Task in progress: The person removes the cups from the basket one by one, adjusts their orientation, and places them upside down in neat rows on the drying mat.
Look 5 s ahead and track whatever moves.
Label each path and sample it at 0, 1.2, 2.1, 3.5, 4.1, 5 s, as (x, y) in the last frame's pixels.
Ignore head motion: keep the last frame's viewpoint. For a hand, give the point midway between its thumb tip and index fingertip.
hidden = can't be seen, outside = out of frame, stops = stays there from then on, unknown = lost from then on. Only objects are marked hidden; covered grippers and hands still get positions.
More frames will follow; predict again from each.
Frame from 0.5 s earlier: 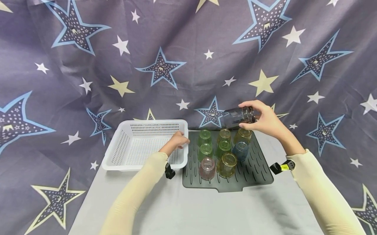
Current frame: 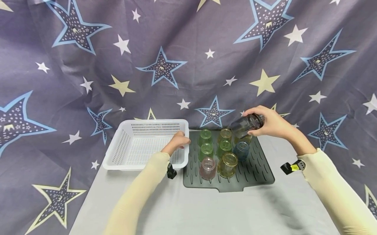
dark gray transparent cup: (246, 124) (249, 140) (249, 148) (250, 159) (248, 161) (246, 164)
right hand: (241, 124) (242, 139) (244, 147) (245, 157) (242, 159) (240, 161)

